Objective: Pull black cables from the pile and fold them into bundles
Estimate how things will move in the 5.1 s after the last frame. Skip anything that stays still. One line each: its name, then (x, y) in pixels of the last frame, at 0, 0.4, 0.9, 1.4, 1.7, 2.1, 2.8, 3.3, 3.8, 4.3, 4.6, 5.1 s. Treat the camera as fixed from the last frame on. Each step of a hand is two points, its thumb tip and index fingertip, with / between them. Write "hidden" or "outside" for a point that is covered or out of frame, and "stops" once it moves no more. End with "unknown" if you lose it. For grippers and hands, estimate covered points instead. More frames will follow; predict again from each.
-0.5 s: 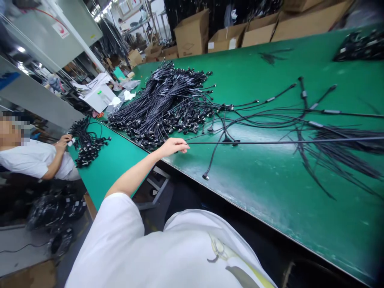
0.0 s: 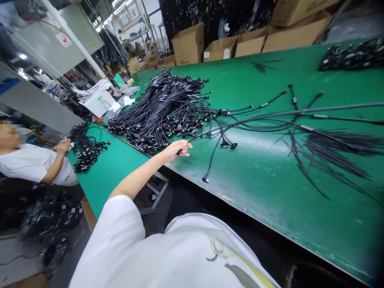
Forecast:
black cable with connectors: (288, 113) (257, 158) (248, 170) (233, 164) (232, 153) (230, 148) (246, 164) (241, 172) (243, 187) (244, 196) (251, 201) (250, 198)
left hand: (190, 143)/(190, 148) (209, 154)/(210, 153) (227, 171)/(231, 180) (223, 154)/(228, 147) (219, 150)/(228, 152) (205, 141)/(215, 138) (241, 167)/(240, 179) (245, 185)/(242, 187) (244, 193)/(244, 199) (251, 218)/(244, 212) (252, 196)/(254, 206) (254, 203)/(251, 209)

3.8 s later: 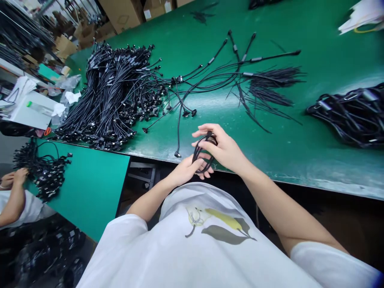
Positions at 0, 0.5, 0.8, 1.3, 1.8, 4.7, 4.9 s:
black cable with connectors: (204, 152) (207, 160) (212, 163) (212, 160) (196, 142) (208, 126) (209, 131)
left hand: (206, 158)/(209, 162) (216, 177)/(212, 173) (211, 158)/(218, 165) (215, 163)/(215, 169) (197, 141)/(201, 147) (193, 166)/(208, 163) (227, 192)/(238, 184)
right hand: (199, 142)/(199, 133) (210, 140)/(211, 145) (216, 128)/(214, 134) (213, 121)/(210, 132) (194, 164)/(194, 141) (268, 187)/(258, 193) (224, 167)/(225, 175)

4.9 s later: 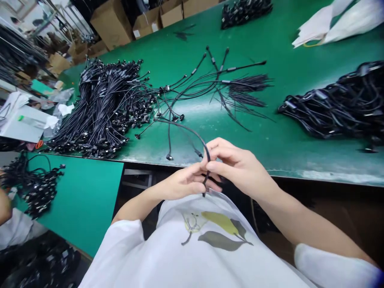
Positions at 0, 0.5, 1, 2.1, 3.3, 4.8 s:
black cable with connectors: (189, 132) (181, 139) (189, 173) (172, 147) (194, 148) (197, 158)
left hand: (207, 184)/(219, 178) (134, 141)/(144, 138) (178, 171)/(187, 161) (166, 159)/(175, 165) (180, 147)/(186, 157) (197, 165)/(194, 169)
right hand: (202, 163)/(206, 170) (200, 148)/(199, 150) (204, 174)/(213, 178) (223, 157)/(228, 160) (199, 141)/(196, 147) (189, 140)/(195, 142)

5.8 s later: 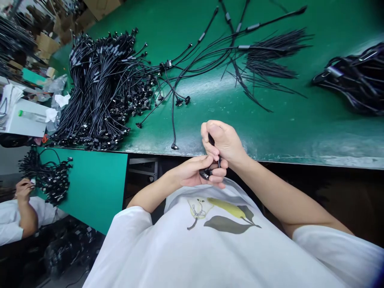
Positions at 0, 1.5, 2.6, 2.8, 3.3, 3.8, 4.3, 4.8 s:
black cable with connectors: (211, 158) (217, 164) (204, 130) (203, 131) (212, 134) (204, 154) (199, 138) (200, 149)
black twist tie: hidden hidden (284, 89) (293, 88) (205, 136) (202, 137) (199, 139) (203, 151)
left hand: (213, 156)/(225, 168) (217, 169)/(216, 167) (203, 130)/(204, 142) (202, 131)/(204, 143) (209, 136)/(217, 130) (211, 145)/(208, 155) (199, 131)/(206, 132) (196, 133)/(210, 149)
right hand: (205, 124)/(207, 140) (220, 166)/(224, 172) (289, 96)/(299, 98) (302, 96)/(308, 100) (210, 144)/(209, 146) (211, 152)/(208, 150) (201, 137)/(203, 144) (206, 151)/(213, 160)

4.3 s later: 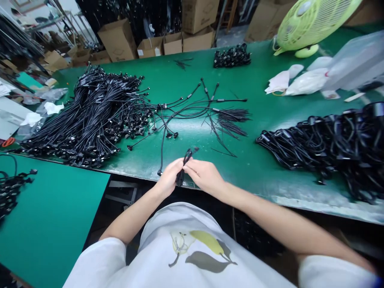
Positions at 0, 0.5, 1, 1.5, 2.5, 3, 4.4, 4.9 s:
black cable with connectors: (184, 166) (184, 177) (193, 166) (191, 167) (206, 175) (217, 168) hidden hidden
black cable with connectors: (179, 112) (179, 112) (179, 112) (179, 112) (179, 112) (179, 112) (169, 130) (176, 106)
black twist tie: (184, 167) (186, 178) (191, 172) (195, 174) (206, 178) hidden hidden hidden
left hand: (184, 161)/(190, 163) (182, 162)/(192, 177) (191, 170)/(194, 168) (196, 165)/(193, 164) (209, 174)/(208, 184) (218, 171)/(214, 184) (160, 173)/(164, 163) (128, 159)/(128, 156)
right hand: (185, 166)/(187, 172) (189, 179)/(194, 188) (191, 168)/(194, 181) (199, 162)/(193, 160) (218, 162)/(205, 159) (220, 160)/(208, 166) (170, 126)/(166, 126) (203, 60)/(210, 60)

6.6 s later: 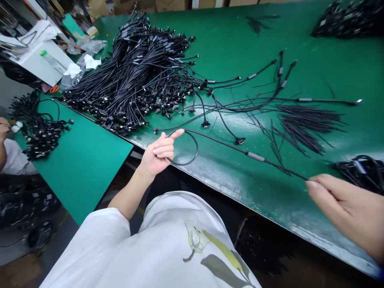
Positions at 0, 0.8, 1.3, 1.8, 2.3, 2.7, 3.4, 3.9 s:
black cable with connectors: (201, 136) (227, 159) (236, 173) (233, 181) (234, 168) (263, 180) (255, 175) (245, 171)
black twist tie: hidden hidden hidden hidden hidden hidden (287, 165) (231, 177)
left hand: (164, 134)/(173, 129) (216, 158)/(219, 174) (227, 184)/(229, 189) (232, 173)/(233, 195) (232, 175)/(226, 186) (248, 182)/(244, 194) (244, 180)/(241, 179) (231, 173)/(239, 171)
right hand: (304, 183)/(310, 195) (236, 158)/(229, 164) (236, 156)/(240, 159) (263, 147)/(240, 145) (279, 155)/(254, 146) (275, 173)/(246, 188) (287, 179)/(290, 183) (236, 181)/(232, 183)

